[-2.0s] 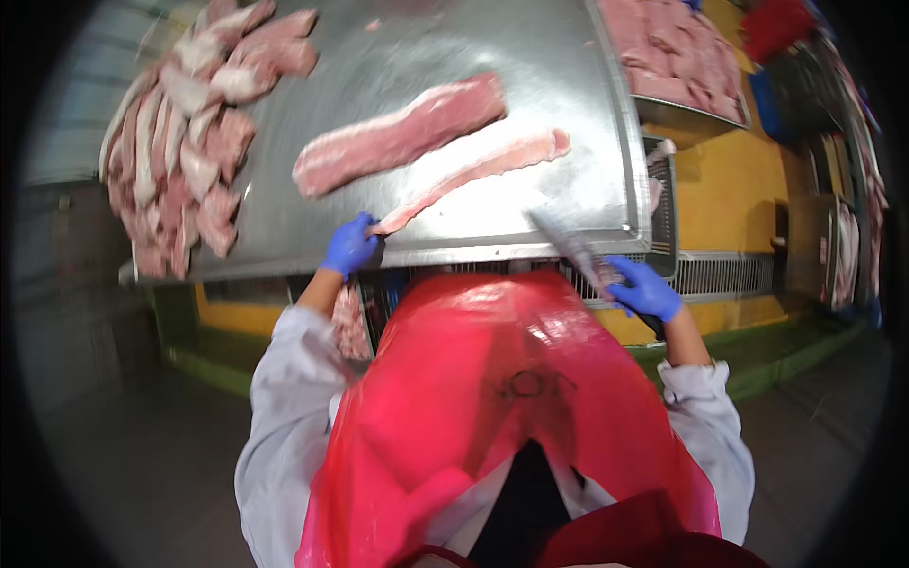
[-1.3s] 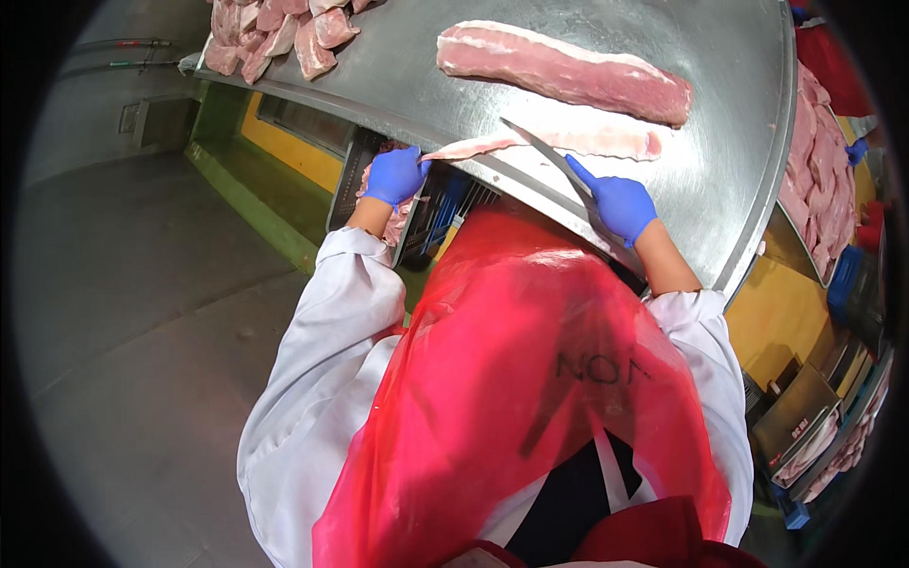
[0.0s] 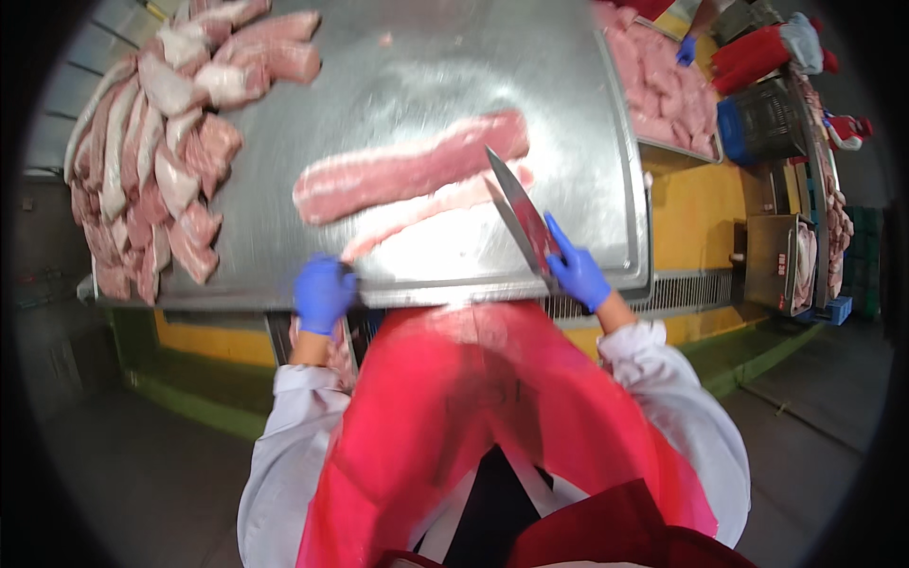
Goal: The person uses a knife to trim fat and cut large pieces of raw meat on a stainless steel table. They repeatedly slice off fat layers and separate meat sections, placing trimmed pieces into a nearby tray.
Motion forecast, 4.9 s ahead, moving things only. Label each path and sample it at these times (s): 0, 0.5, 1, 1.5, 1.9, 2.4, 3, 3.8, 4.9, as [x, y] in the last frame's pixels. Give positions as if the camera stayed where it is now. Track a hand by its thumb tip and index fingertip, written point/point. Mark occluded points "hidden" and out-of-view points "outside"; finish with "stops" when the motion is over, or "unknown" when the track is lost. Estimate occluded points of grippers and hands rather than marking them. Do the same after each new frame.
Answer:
large black-handled knife: [528, 220] [648, 266] [707, 291] [691, 296] [592, 171] [483, 147] [489, 225] [520, 255] [439, 214]
long pork loin: [412, 169] [412, 169] [412, 169] [421, 157] [470, 152] [465, 180] stops
long strip of white fat and meat: [433, 204] [488, 197] [755, 152] hidden hidden hidden hidden hidden hidden
left hand: [343, 277]/[338, 268] [524, 204]/[501, 189] [753, 172]/[771, 155] [406, 195]/[392, 136] [488, 175]/[451, 128] [380, 253]/[354, 223] [327, 272]/[306, 255] [337, 281]/[324, 273] [427, 211]/[420, 212]
right hand: [549, 256]/[549, 214] [639, 300]/[661, 271] [692, 311]/[715, 295] [673, 318]/[686, 306] [588, 208]/[596, 184] [493, 174]/[492, 131] [505, 242]/[493, 202] [554, 265]/[526, 238] [464, 233]/[442, 199]

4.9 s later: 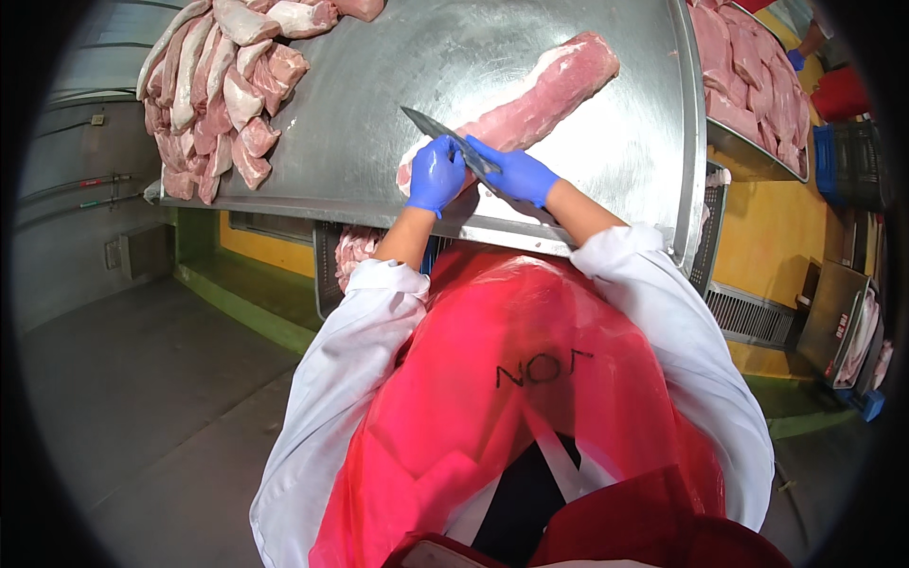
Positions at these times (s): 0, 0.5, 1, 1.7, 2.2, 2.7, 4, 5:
large black-handled knife: [469, 153] [462, 169] [481, 209] [435, 210] [432, 198] [450, 179] [660, 142] [595, 105]
long pork loin: [511, 124] [511, 124] [511, 124] [511, 124] [511, 124] [511, 124] [528, 116] [526, 109]
small white fat scrap: hidden hidden [428, 162] [366, 171] [359, 181] [293, 241] hidden hidden
left hand: [459, 150]/[454, 150] [437, 144]/[433, 144] [430, 140]/[427, 140] [355, 150]/[356, 148] [349, 161]/[351, 161] [277, 243]/[274, 246] [586, 48]/[573, 46] [584, 42]/[563, 39]
right hand: [491, 177]/[476, 140] [479, 183]/[461, 149] [502, 225]/[485, 188] [456, 251]/[452, 209] [452, 225]/[441, 183] [459, 201]/[457, 154] [651, 176]/[672, 147] [595, 120]/[603, 80]

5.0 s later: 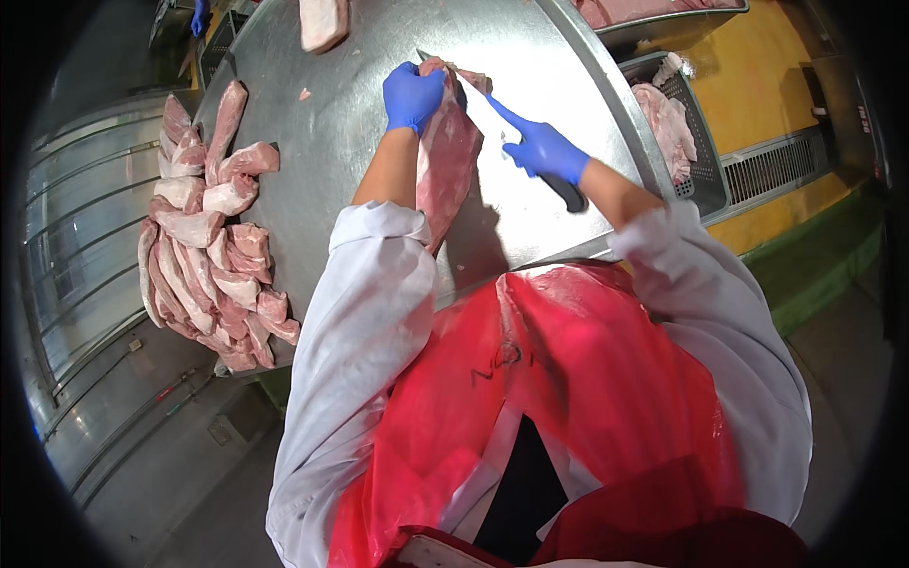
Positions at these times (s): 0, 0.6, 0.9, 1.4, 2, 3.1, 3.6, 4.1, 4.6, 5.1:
large black-handled knife: [493, 125] [461, 109] [468, 136] [462, 155] [447, 178] [416, 230] [401, 255] [403, 306] [446, 264] [646, 187]
long pork loin: [447, 159] [443, 164] [419, 183] stops
long thin pink meat strip: [433, 68] [446, 65] [429, 69] [420, 84] [389, 110] [311, 229] [275, 317] [254, 393] [277, 330] [486, 211]
left hand: [439, 69]/[423, 79] [445, 69]/[429, 75] [432, 75]/[424, 75] [417, 73]/[414, 70] [364, 62]/[365, 60] [226, 159]/[222, 130] unknown
right hand: [502, 139]/[483, 93] [478, 133]/[460, 93] [479, 150]/[459, 115] [474, 161]/[447, 124] [466, 187]/[437, 152] [423, 240]/[402, 202] [404, 257]/[379, 226] [415, 311]/[387, 284] [473, 278]/[454, 252] [664, 219]/[659, 184]

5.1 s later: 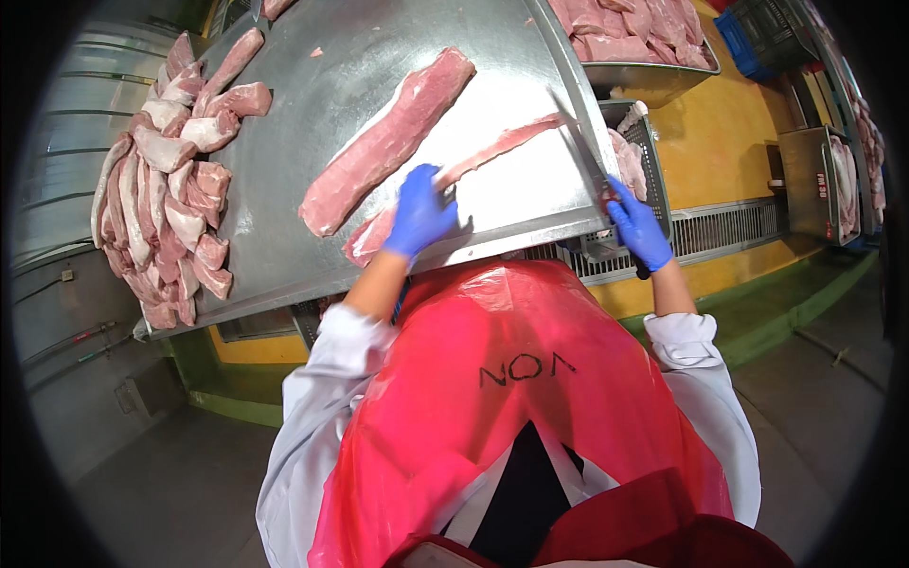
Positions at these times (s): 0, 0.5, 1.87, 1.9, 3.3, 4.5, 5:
large black-handled knife: [596, 177] [552, 198] [530, 117] [528, 117] [471, 175] [587, 228] [668, 265]
long thin pink meat strip: [447, 177] [464, 192] [409, 217] [408, 213] [430, 237] [641, 43] hidden
left hand: [449, 201]/[430, 171] [488, 181]/[480, 177] [425, 210]/[420, 205] [422, 204]/[417, 199] [480, 197]/[475, 199] [606, 58]/[602, 14] [523, 130]/[515, 114]
right hand: [610, 206]/[609, 178] [574, 219]/[561, 192] [559, 148]/[545, 118] [559, 147]/[544, 118] [508, 193]/[492, 170] [595, 248]/[584, 219] [667, 289]/[670, 267]

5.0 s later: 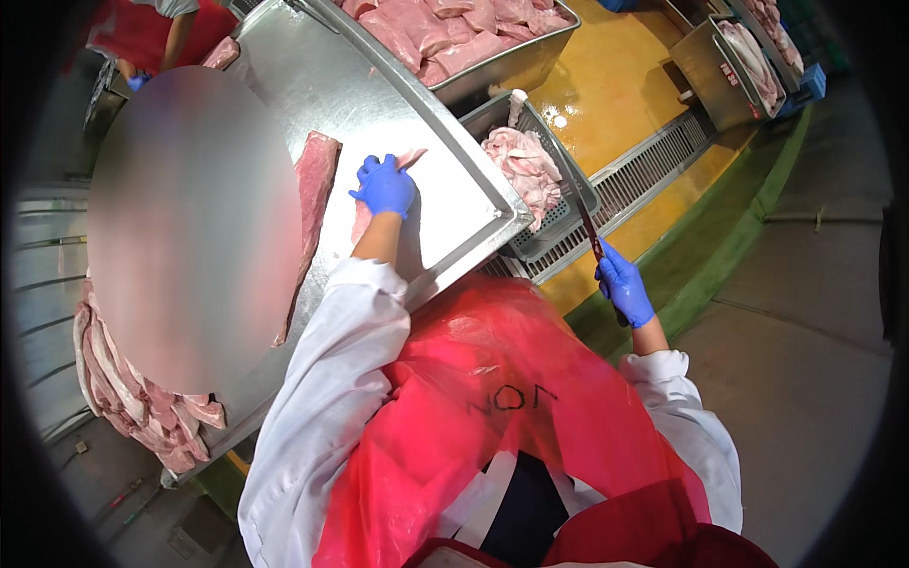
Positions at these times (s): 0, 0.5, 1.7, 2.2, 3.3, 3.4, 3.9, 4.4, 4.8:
large black-handled knife: [592, 239] [505, 196] [428, 216] [440, 191] [328, 187] [324, 160] [324, 154] [343, 203] [345, 196]
long pork loin: [305, 227] [305, 227] [256, 260] [287, 224] [291, 254] stops
small narrow meat piece: [408, 160] [307, 328] hidden hidden hidden hidden hidden hidden hidden
small flat meat piece: [365, 210] [313, 356] hidden hidden hidden hidden hidden hidden hidden
wide tapered strip of fat and meat: hidden hidden hidden hidden [312, 137] [312, 135] [317, 131] [292, 148] [281, 157]
left hand: [405, 177]/[393, 165] [302, 341]/[290, 334] [292, 188]/[300, 194] [332, 139]/[336, 145] [309, 141]/[307, 151] [311, 138]/[307, 148] [315, 136]/[315, 139] [296, 135]/[298, 141] [282, 140]/[286, 139]
right hand: [601, 261]/[596, 239] [533, 230]/[523, 212] [436, 248]/[435, 244] [443, 223]/[441, 219] [327, 198]/[329, 160] [323, 175]/[326, 140] [324, 165]/[325, 135] [349, 202]/[328, 175] [353, 193]/[322, 178]

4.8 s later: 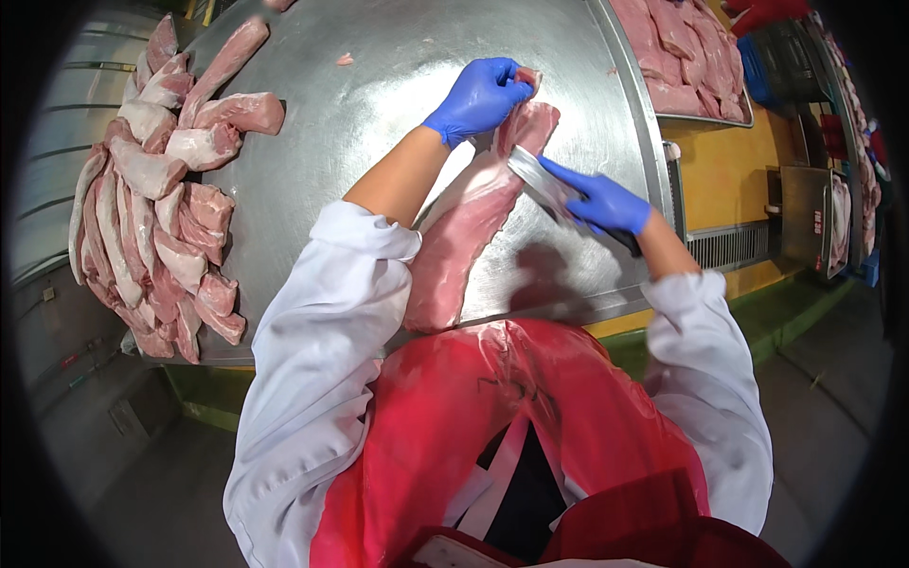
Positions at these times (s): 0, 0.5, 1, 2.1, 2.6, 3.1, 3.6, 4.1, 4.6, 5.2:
large black-handled knife: [557, 195] [548, 186] [509, 183] [452, 223] [474, 305] [482, 248] [662, 257] [556, 230] [594, 256] [598, 115]
wide tapered strip of fat and meat: [514, 108] [502, 116] [495, 125] [431, 145] [330, 202] [454, 66] [562, 188] [581, 180] [593, 178] [552, 149]
left hand: [532, 94]/[531, 93] [519, 92]/[519, 91] [529, 88]/[529, 86] [431, 58]/[439, 50] [172, 98]/[181, 69] unknown
right hand: [567, 198]/[537, 156] [567, 198]/[538, 165] [530, 206]/[505, 163] [479, 245]/[452, 200] [485, 303]/[445, 262] [507, 275]/[488, 235] [660, 274]/[670, 237] [588, 254]/[567, 223] [621, 268]/[596, 237] [592, 119]/[594, 111]

